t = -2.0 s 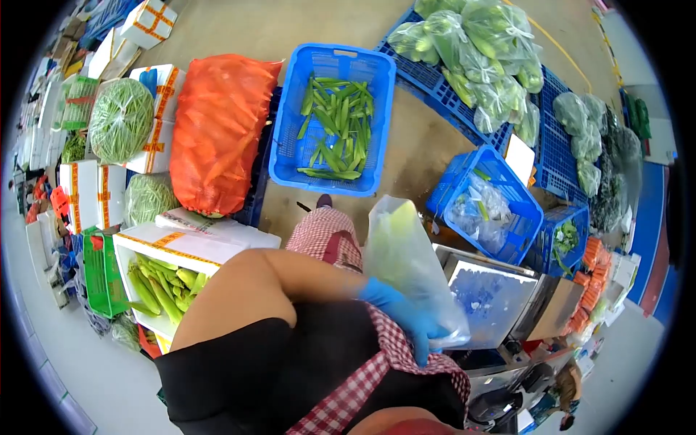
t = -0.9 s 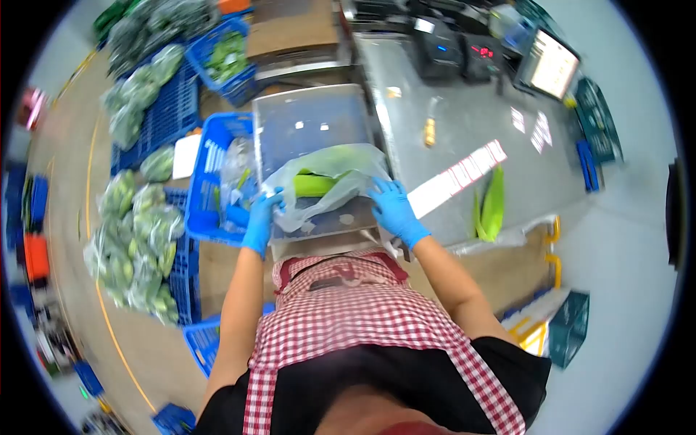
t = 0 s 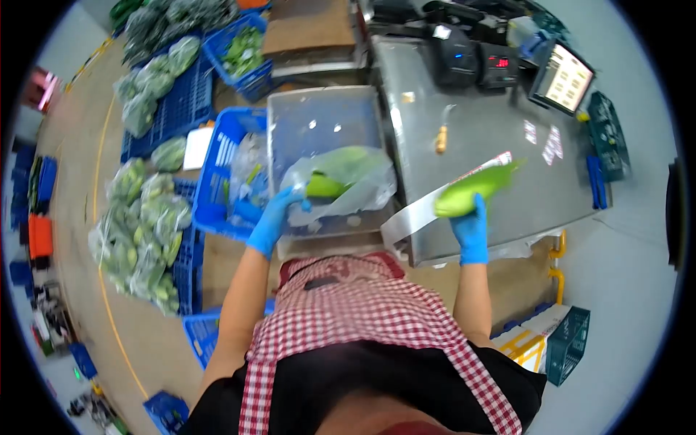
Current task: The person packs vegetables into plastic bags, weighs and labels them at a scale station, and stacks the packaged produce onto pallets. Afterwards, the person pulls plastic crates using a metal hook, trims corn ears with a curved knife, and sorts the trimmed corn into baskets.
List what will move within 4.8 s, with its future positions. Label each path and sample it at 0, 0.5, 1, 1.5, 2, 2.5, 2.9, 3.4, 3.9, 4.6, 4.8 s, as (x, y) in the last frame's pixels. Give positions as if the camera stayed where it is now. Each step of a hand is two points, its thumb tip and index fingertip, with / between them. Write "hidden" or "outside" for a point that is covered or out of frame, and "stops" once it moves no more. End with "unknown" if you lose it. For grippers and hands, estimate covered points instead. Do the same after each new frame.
clear plastic bag of corn: (339, 183) (332, 178) (331, 180) (332, 178) (331, 198) stops
ear of corn in green husk: (472, 191) (309, 169) (320, 167) (320, 167) hidden hidden hidden hidden hidden hidden hidden
left hand: (299, 195)/(306, 197) (273, 185)/(278, 163) (285, 182)/(288, 179) (285, 184)/(287, 186) (292, 183)/(305, 162) (336, 180)/(341, 167) (304, 176)/(309, 177) (290, 192)/(294, 189) (332, 186)/(333, 174) (291, 186)/(295, 187) (295, 180)/(299, 184)
right hand: (477, 195)/(467, 183) (325, 171)/(319, 156) (367, 171)/(400, 146) (374, 184)/(375, 194) (346, 190)/(331, 179) (333, 178)/(338, 172) (359, 184)/(359, 190) (367, 180)/(362, 182) (328, 177)/(324, 173) (359, 176)/(359, 177) (370, 175)/(370, 168)

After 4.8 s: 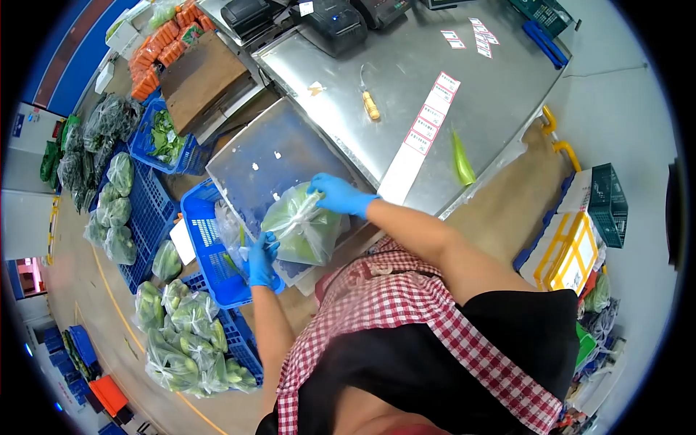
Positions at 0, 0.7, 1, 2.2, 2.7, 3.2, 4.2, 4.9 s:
clear plastic bag of corn: (303, 224) (302, 220) (302, 220) (302, 220) (302, 220) (302, 232) (204, 280) (164, 303)
long strip of red and white labels: (420, 139) (423, 140) (432, 134) (432, 166) (406, 192) (405, 206) hidden hidden
left hand: (264, 233)/(270, 234) (411, 158)/(408, 159) (414, 169)/(416, 166) (414, 191)/(414, 181) (392, 205)/(391, 196) (267, 335)/(272, 332) (317, 402)/(317, 399) (242, 398)/(242, 396)
right hand: (318, 193)/(315, 186) (419, 172)/(419, 177) (429, 153)/(429, 151) (310, 184)/(308, 180) (313, 195)/(310, 179) (292, 230)/(290, 221) (162, 321)/(162, 318) (155, 330)/(156, 327)

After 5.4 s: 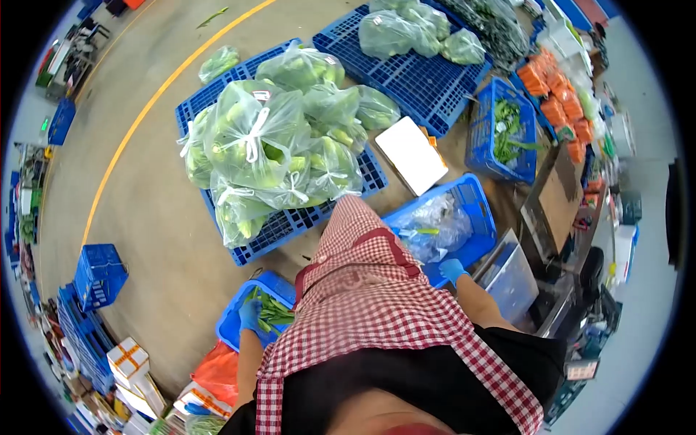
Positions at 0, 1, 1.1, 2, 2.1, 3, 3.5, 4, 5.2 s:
clear plastic bag of corn: (375, 108) (375, 108) (375, 108) (369, 106) (370, 105) (296, 68) (297, 76) (297, 76) hidden
blue plastic basket with metal handles: (257, 311) (257, 311) (257, 311) (257, 311) (257, 311) (257, 311) (257, 311) (257, 311) (290, 321)
left hand: (257, 300)/(260, 302) (318, 243)/(323, 245) (343, 221)/(343, 225) (382, 179)/(369, 181) (382, 178)/(369, 181) (372, 183)/(361, 188) (382, 236)/(382, 237) (338, 316)/(337, 311) (339, 292)/(342, 287)
right hand: (435, 267)/(435, 270) (438, 158)/(438, 157) (426, 126)/(427, 121) (375, 97)/(378, 98) (379, 95)/(383, 95) (313, 45)/(309, 39) (398, 110)/(402, 110) (358, 168)/(359, 168) (237, 306)/(239, 306)

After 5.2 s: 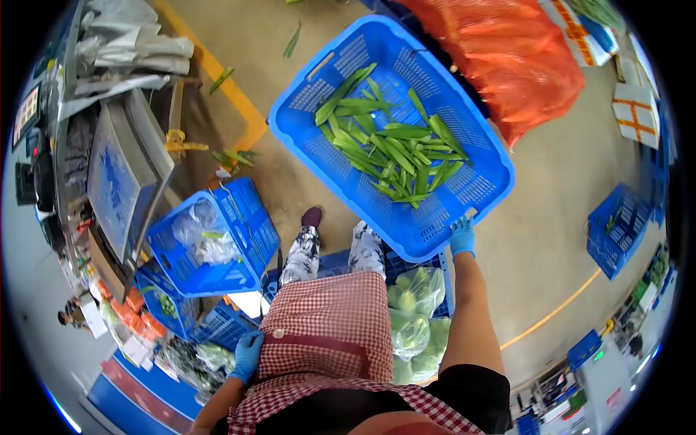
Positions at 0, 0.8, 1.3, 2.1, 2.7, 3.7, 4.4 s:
blue plastic basket with metal handles: (391, 139) (332, 221) (248, 234) (174, 404) (166, 358) (130, 327) (160, 421)
pile of green corn husks: (389, 141) (345, 125) (292, 110) hidden hidden hidden (176, 230)
left hand: (262, 338)/(261, 336) (274, 341)/(292, 332) (230, 357)/(247, 344) outside outside (86, 410)/(93, 404) outside
right hand: (455, 232)/(453, 223) (217, 337)/(232, 301) outside unknown

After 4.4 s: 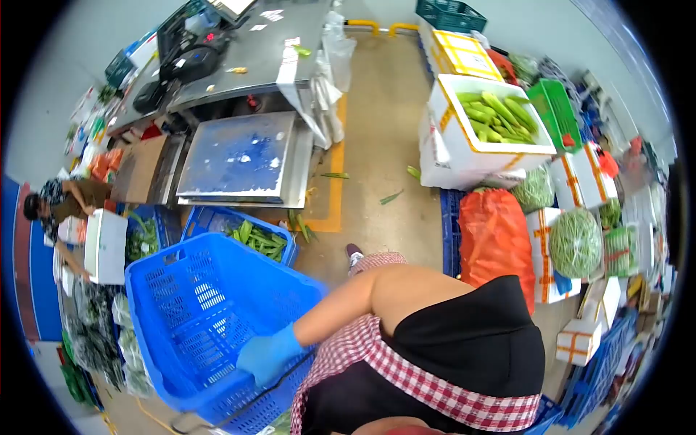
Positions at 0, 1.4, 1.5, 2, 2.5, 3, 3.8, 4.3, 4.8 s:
blue plastic basket with metal handles: (223, 332) (287, 290) (280, 289) (299, 243) (317, 182) (324, 158) (378, 151) (372, 145) (371, 136)
left hand: (167, 388)/(149, 378) (349, 259)/(341, 263) (339, 255)/(334, 260) (317, 134)/(316, 139) (316, 73)/(317, 78) (298, 65)/(300, 68) (384, 68)/(385, 73) (377, 90)/(377, 95) (371, 79)/(374, 84)
right hand: (263, 382)/(256, 372) (431, 177)/(427, 179) (424, 159)/(422, 162) (405, 92)/(406, 97) (384, 41)/(387, 45) (365, 28)/(368, 29) outside outside outside

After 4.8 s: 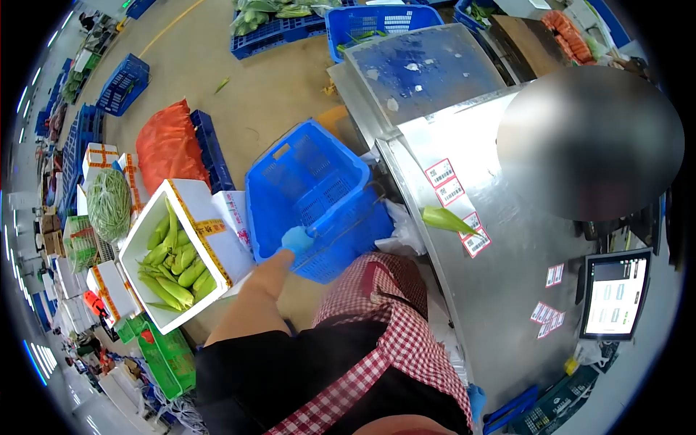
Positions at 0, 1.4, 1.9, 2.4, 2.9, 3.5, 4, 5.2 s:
blue plastic basket with metal handles: (315, 201) (294, 156) stops
long dark curved knife: (509, 411) (509, 411) (513, 406) (511, 401) (456, 414) (365, 407) (307, 384) (256, 336)
metal hook rod with handle: hidden hidden hidden hidden hidden hidden outside (221, 218)
left hand: (312, 233)/(309, 232) (359, 291)/(356, 290) (450, 369)/(449, 364) (493, 431)/(493, 427) (458, 431)/(459, 428) (378, 426)/(377, 424) (327, 408)/(324, 406) (247, 335)/(253, 334)
right hand: (473, 386)/(470, 388) (468, 413)/(463, 413) (500, 422)/(498, 422) outside/(497, 434) outside outside outside (225, 231)/(235, 218)

